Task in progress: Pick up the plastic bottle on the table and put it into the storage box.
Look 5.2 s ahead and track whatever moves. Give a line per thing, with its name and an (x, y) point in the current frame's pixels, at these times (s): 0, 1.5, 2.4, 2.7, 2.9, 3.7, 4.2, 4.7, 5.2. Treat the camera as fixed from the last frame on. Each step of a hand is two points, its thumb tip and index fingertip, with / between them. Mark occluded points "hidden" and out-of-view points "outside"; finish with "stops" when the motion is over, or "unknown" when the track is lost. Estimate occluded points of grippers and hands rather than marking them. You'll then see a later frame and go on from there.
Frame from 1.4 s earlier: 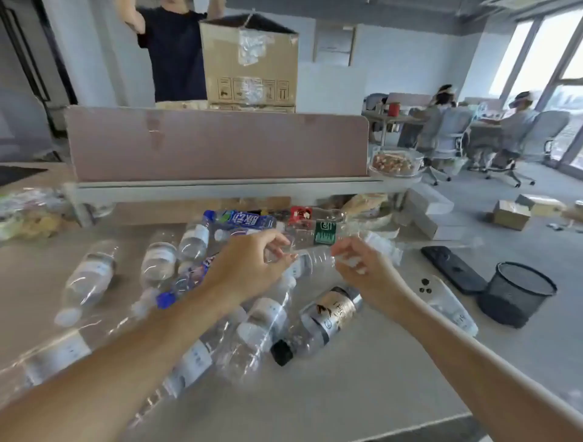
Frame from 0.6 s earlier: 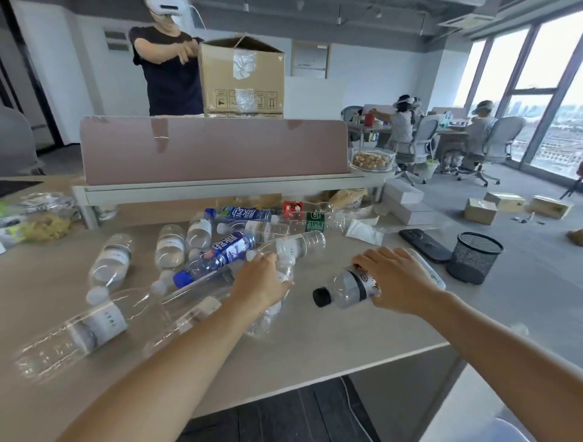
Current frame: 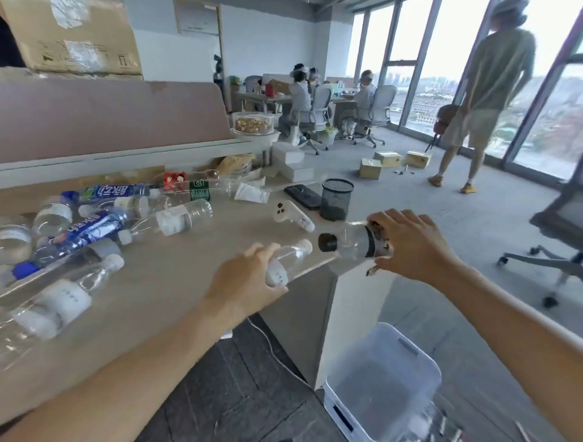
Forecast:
clear bottle with black cap and gold label: (362, 241) (389, 418) stops
small clear bottle with white cap and label: (281, 267) (352, 386) stops
small clear bottle with white cap and label: (56, 305) (56, 305) (56, 305) (66, 295) (47, 305) outside (210, 269) (373, 322) (379, 390)
clear cylindrical bottle with gray cap: (56, 275) (56, 275) (56, 275) (56, 275) (56, 275) (77, 279) (300, 254) (476, 323) (470, 339)
left hand: (286, 284)/(278, 243) (365, 303)/(363, 285) (76, 279)/(55, 265) (71, 303)/(49, 288) (45, 319)/(25, 295) outside (222, 288)/(205, 256) (391, 343)/(376, 316) (393, 325)/(390, 305)
right hand: (371, 261)/(365, 220) (416, 320)/(408, 293) (147, 258)/(139, 231) (122, 265)/(109, 238) (115, 265)/(94, 241) (98, 294)/(73, 264) (307, 272)/(288, 240) (477, 345)/(454, 307) (467, 353)/(442, 323)

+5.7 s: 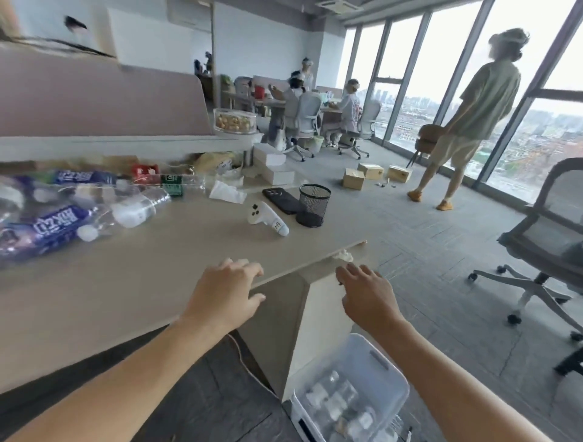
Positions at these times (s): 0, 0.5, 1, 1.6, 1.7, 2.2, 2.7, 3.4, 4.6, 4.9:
large clear bottle with white cap and label: outside outside outside outside outside outside (84, 262) (369, 350) hidden hidden
blue-label bottle with blue cap: (46, 229) (46, 229) (46, 229) (35, 234) (37, 236) (54, 209) (227, 214) (481, 365) (315, 392) (315, 392)
left hand: (265, 291)/(260, 269) outside outside outside outside outside (111, 283)/(90, 238) (378, 377)/(364, 337) (281, 284)/(281, 263) (176, 245)/(174, 224)
right hand: (351, 295)/(339, 278) (117, 242)/(113, 224) outside (24, 256)/outside (15, 258)/outside (40, 234)/(3, 195) (228, 237)/(207, 202) (471, 384)/(458, 340) (320, 294)/(315, 263) (239, 247)/(232, 216)

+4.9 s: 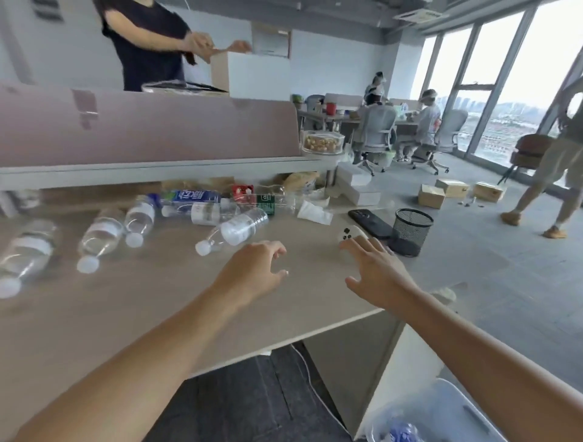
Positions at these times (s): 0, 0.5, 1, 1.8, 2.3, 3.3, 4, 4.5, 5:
small clear bottle with white cap and label: (237, 230) (238, 225) (199, 221) (249, 236) (418, 340) (472, 435) hidden hidden hidden
clear bottle with green label: (265, 203) (265, 203) (261, 203) (319, 216) (517, 325) (503, 384) hidden hidden hidden
left hand: (288, 272)/(285, 250) (256, 235)/(243, 212) (203, 229)/(202, 205) (254, 251)/(254, 221) (434, 366)/(427, 321) (428, 347)/(425, 325) (326, 270)/(326, 253) (172, 218)/(162, 202) (159, 220)/(142, 206)
right hand: (345, 278)/(338, 245) (288, 238)/(279, 214) (257, 213)/(255, 188) (311, 230)/(314, 197) (510, 345)/(517, 302) (496, 397)/(515, 370) (390, 267)/(390, 241) (257, 229)/(255, 210) (217, 223)/(213, 205)

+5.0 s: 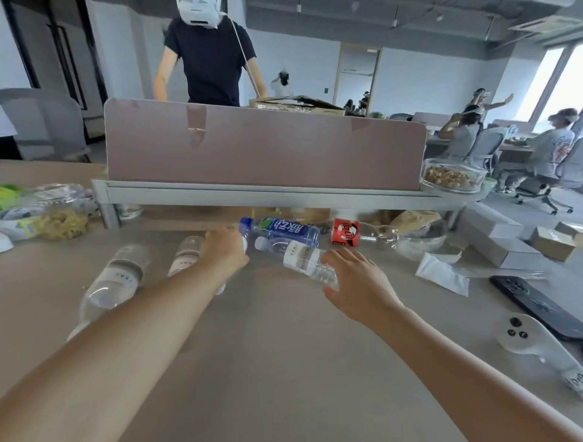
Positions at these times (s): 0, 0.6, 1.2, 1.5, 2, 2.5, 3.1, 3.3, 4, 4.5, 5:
small clear bottle with red-printed white label: (232, 251) (237, 295) (498, 419) outside outside hidden hidden hidden hidden hidden hidden
clear bottle with white cap and pale label: (302, 258) (306, 264) outside outside hidden outside hidden hidden hidden hidden hidden
small clear bottle with white cap and label: (186, 259) (186, 259) (186, 259) (186, 259) (186, 259) (186, 259) (186, 259) (186, 259) (202, 270) (191, 257) (249, 272)
blue-label bottle with blue cap: (287, 230) (287, 230) (287, 230) (287, 230) (287, 230) (287, 230) (287, 230) (287, 230) (287, 230) (279, 235) (330, 255)
left hand: (249, 258)/(234, 238) (232, 312)/(226, 282) outside/(503, 362) outside outside outside outside/(483, 382) (333, 365)/(327, 320) (215, 281)/(197, 272) (204, 272)/(188, 242) (260, 299)/(246, 264)
right hand: (325, 283)/(321, 256) (303, 287)/(315, 251) outside outside unknown

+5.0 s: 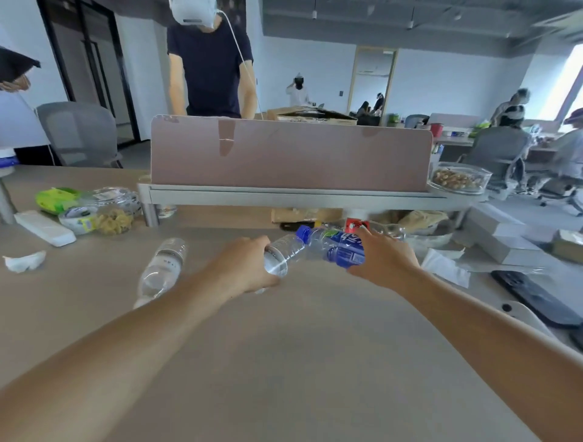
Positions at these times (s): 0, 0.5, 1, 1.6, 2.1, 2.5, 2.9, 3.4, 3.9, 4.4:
small clear bottle with white cap and label: (273, 260) (523, 387) outside outside hidden hidden hidden hidden hidden hidden
blue-label bottle with blue cap: (341, 247) outside outside outside outside stops
small clear bottle with white cap and label: (161, 271) (161, 271) (161, 271) (161, 271) (161, 271) (161, 271) (161, 271) (169, 272) (231, 246) (302, 252)
red-label bottle with yellow cap: (359, 227) (359, 227) (359, 227) (359, 227) (359, 227) (359, 227) (359, 227) (359, 227) (357, 229) (387, 228)
left hand: (283, 280)/(271, 252) outside/(533, 372) outside outside outside (539, 414)/(528, 363) (267, 284)/(260, 258) (199, 258)/(189, 246) (248, 257)/(237, 229) (313, 269)/(305, 239)
right hand: (345, 268)/(355, 231) outside unknown

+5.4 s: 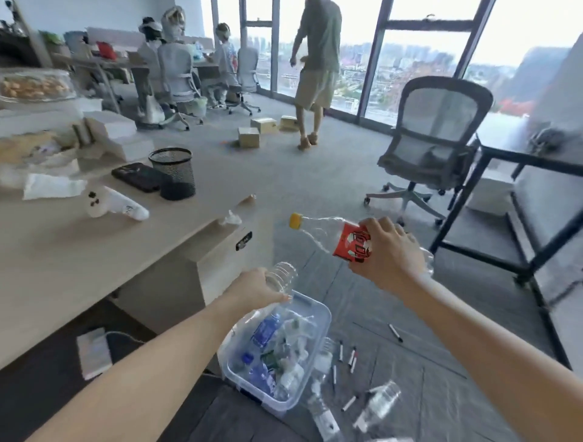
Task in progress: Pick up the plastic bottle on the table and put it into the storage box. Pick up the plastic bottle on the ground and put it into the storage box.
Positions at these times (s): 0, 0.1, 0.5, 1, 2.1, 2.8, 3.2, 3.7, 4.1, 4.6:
small clear bottle with white cap and label: (269, 287) (273, 289) (279, 361) (279, 361) (279, 361) (279, 361) (279, 361) (279, 361) hidden hidden
red-label bottle with yellow cap: (355, 242) (365, 262) (348, 285) (283, 330) stops
tall clear bottle with white printed label: (325, 420) (325, 420) (325, 420) (325, 420) (325, 420) (330, 431) (343, 413) (294, 347) (264, 356) (270, 360)
small clear bottle with white cap and label: outside outside outside outside outside outside (403, 411) (367, 346) (315, 312) (300, 309)
left hand: (291, 296)/(267, 277) (299, 292)/(273, 273) (266, 302)/(253, 290) (243, 304)/(234, 297) (343, 405)/(347, 401) outside/(344, 421) (349, 416)/(351, 402) (300, 360)/(299, 335) (269, 347)/(270, 324) (281, 339)/(279, 326)
right hand: (348, 262)/(359, 224) (360, 281)/(373, 246) (340, 301)/(352, 270) (313, 299)/(320, 274) outside/(396, 421) outside/(391, 431) (403, 422)/(403, 397) (366, 357)/(370, 337) (319, 320)/(322, 301) (309, 311)/(316, 293)

